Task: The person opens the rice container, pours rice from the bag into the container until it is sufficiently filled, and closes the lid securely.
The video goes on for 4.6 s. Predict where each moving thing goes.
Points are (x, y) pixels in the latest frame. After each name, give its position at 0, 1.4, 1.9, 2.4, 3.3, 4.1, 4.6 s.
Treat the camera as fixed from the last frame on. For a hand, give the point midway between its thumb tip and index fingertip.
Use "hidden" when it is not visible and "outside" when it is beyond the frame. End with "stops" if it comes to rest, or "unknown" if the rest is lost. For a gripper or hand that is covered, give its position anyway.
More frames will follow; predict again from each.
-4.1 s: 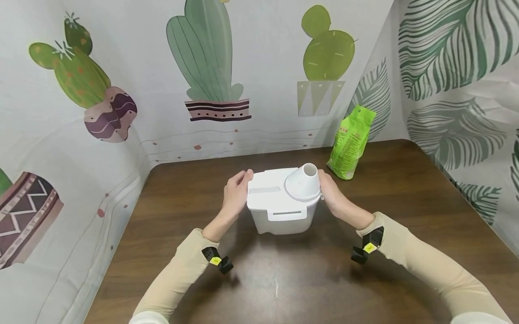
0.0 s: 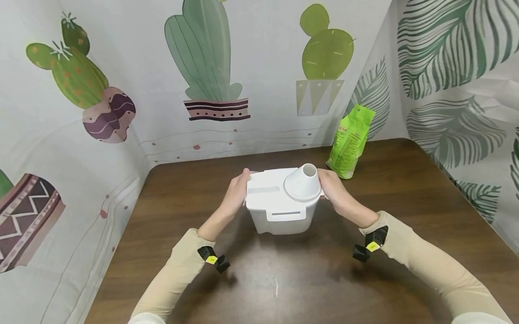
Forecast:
white container lid with spout: (283, 190) (283, 190) (282, 184) (276, 176) (258, 165) (236, 160) (227, 165)
left hand: (255, 173) (270, 186) (267, 181) (259, 174) (242, 164) (221, 162) (211, 167)

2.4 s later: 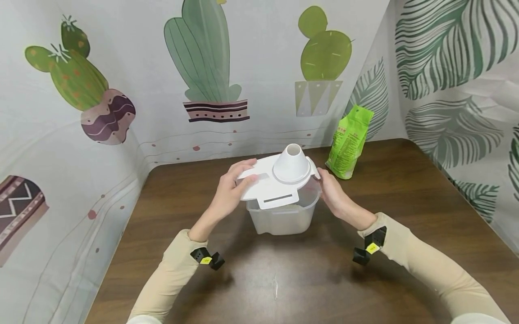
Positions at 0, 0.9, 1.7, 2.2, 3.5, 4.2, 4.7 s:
white container lid with spout: (275, 176) (257, 165) (235, 161) (227, 166) (215, 182) (215, 188) (215, 189)
left hand: (259, 174) (241, 165) (220, 162) (211, 168) (203, 192) (204, 198) (205, 200)

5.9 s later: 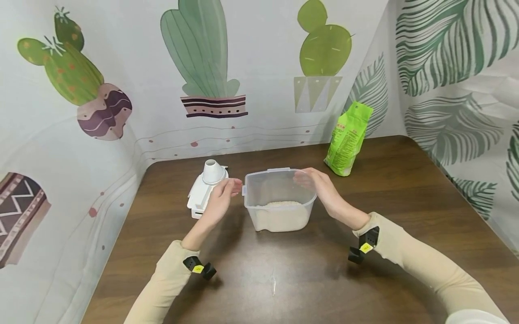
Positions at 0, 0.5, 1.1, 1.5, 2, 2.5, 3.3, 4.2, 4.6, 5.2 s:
left hand: (239, 182) (251, 174) stops
right hand: (303, 172) (303, 172) (303, 172) (304, 171) (313, 172) (330, 169) (356, 167) (356, 165) (348, 162) (341, 157)

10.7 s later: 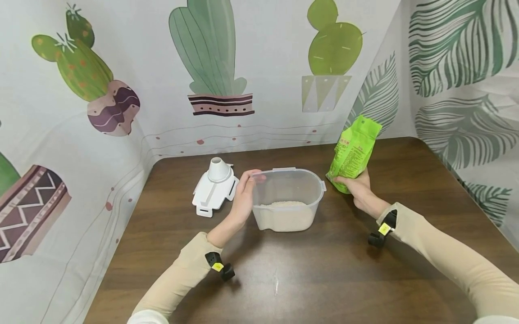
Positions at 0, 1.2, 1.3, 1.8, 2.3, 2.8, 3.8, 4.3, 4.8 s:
green rice bag: (354, 154) (353, 156) (353, 155) (353, 155) (353, 156) (353, 155) (352, 161) stops
right hand: (344, 170) (343, 172) (344, 172) (344, 172) (343, 172) (343, 172) (342, 178) stops

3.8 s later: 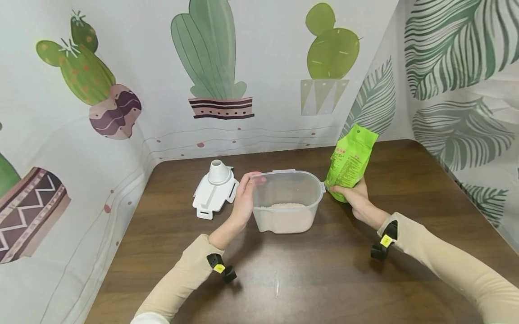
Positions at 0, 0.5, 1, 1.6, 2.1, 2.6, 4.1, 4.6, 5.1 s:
green rice bag: (350, 163) (350, 165) (350, 167) (349, 168) (349, 168) (349, 169) (343, 173) stops
right hand: (341, 180) (341, 181) (340, 183) (338, 186) (338, 186) (338, 186) (331, 192) stops

